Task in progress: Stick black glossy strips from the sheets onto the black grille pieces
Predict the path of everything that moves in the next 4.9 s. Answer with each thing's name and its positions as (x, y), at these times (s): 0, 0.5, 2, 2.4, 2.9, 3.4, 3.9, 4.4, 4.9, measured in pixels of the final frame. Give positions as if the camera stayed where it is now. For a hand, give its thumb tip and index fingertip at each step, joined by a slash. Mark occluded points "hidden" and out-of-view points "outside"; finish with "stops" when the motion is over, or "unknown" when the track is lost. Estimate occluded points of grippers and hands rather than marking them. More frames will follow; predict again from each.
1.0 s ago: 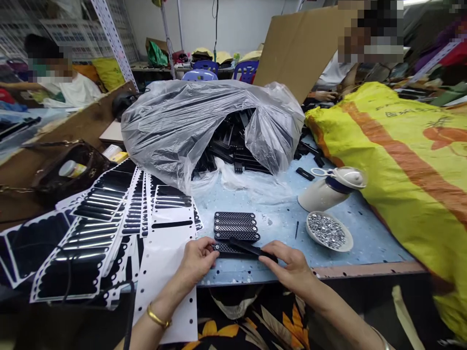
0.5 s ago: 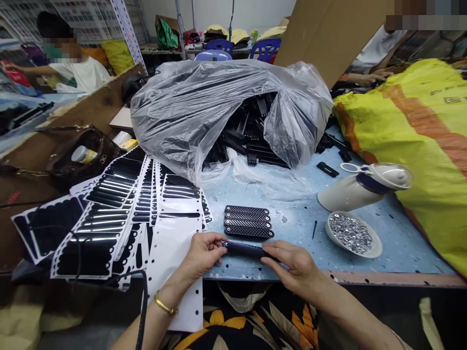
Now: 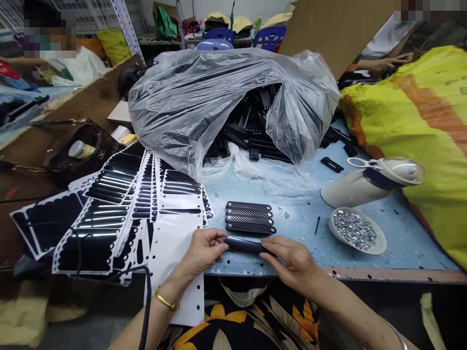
black glossy strip: (244, 245) (245, 245) (246, 246) (247, 246) (254, 250) (252, 249) (250, 245) (247, 250) (244, 249)
left hand: (228, 245)/(230, 239) (229, 246)/(229, 239) (233, 238)/(228, 243) (234, 239)/(228, 243) (230, 247)/(231, 243) (238, 246)/(241, 239) (231, 245)/(236, 243) (231, 250)/(238, 246) (231, 249)/(239, 246)
right hand: (264, 251)/(255, 246) (264, 251)/(255, 248) (261, 252)/(255, 245) (266, 251)/(259, 244) (301, 252)/(298, 256) (263, 248)/(268, 245) (267, 235)/(273, 252) (250, 249)/(257, 251) (253, 238)/(260, 254)

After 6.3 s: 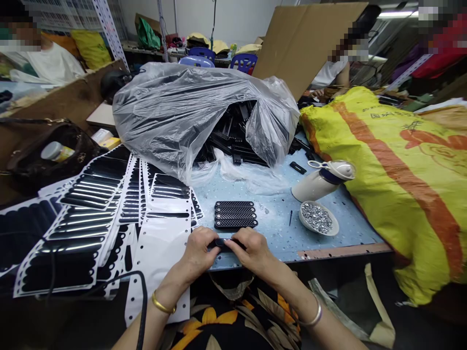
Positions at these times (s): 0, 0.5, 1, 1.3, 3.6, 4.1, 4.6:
black glossy strip: (224, 244) (224, 244) (236, 245) (240, 246) stops
white backing sheet with black strips: (164, 246) (164, 246) (164, 246) (164, 246) (182, 206) (151, 221) (213, 217)
left hand: (215, 245)/(219, 242) (215, 246)/(219, 244) (214, 247)/(218, 245) (214, 248)/(220, 233) (181, 220)/(182, 227) (133, 211)/(133, 221) (216, 248)/(214, 232)
right hand: (228, 239)/(233, 246) (225, 236)/(231, 245) (256, 239)/(260, 253) (269, 231)/(265, 245) unknown

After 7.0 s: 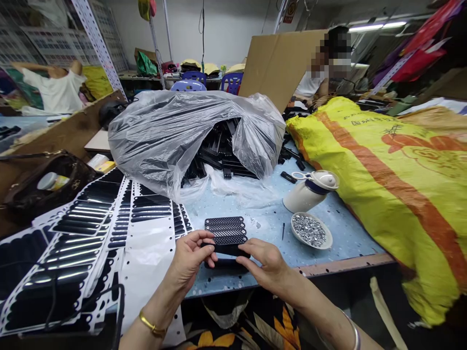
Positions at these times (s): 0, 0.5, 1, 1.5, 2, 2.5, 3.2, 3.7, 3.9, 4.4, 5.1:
black glossy strip: (229, 250) (246, 232) (235, 245) (224, 247) stops
black grille piece: (227, 240) (225, 247) (226, 249) (225, 250) hidden hidden hidden hidden hidden hidden hidden
left hand: (219, 246)/(214, 237) (204, 246)/(204, 241) (207, 252)/(210, 242) stops
right hand: (238, 254)/(234, 254) (254, 237)/(252, 238) (252, 247)/(247, 250) (242, 248)/(238, 252) (241, 247)/(241, 254) (241, 247)/(241, 254) (241, 248)/(240, 253) (242, 248)/(236, 248) (243, 249)/(236, 247) (241, 248)/(238, 250) (240, 248)/(241, 255)

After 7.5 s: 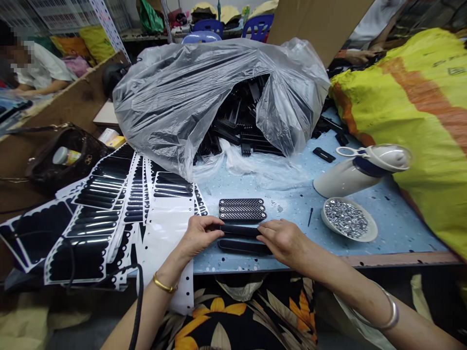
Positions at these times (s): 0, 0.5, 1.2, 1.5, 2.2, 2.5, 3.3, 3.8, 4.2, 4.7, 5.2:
left hand: (223, 233)/(225, 226) (222, 233)/(224, 226) (222, 233)/(224, 227) (222, 233)/(224, 227) (223, 233)/(223, 226) (222, 233)/(224, 226) (223, 231)/(223, 228) (228, 229)/(225, 227) (226, 226)/(225, 229) (220, 222)/(221, 222) (222, 225)/(224, 226)

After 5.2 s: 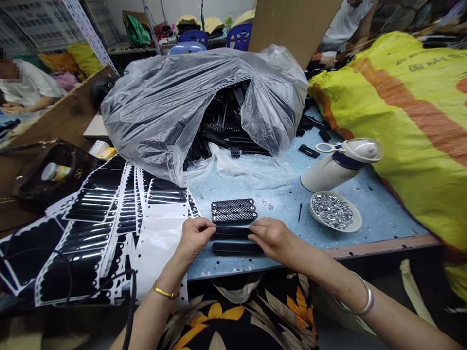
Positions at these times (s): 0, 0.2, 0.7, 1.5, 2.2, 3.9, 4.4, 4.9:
black glossy strip: (232, 231) (233, 232) (234, 233) (236, 233) (242, 236) hidden hidden (242, 233)
white backing sheet with black strips: (163, 238) (163, 238) (163, 238) (163, 238) (163, 238) (124, 237) (133, 197) (158, 215)
left hand: (215, 228)/(217, 229) (215, 228)/(217, 227) (216, 229)/(217, 228) (218, 230)/(217, 231) (225, 235)/(220, 239) (122, 203)/(130, 201) (137, 202)/(141, 208) unknown
right hand: (249, 233)/(248, 237) (249, 233)/(245, 233) (251, 234)/(244, 232) (256, 230)/(261, 225) (260, 225)/(258, 228) unknown

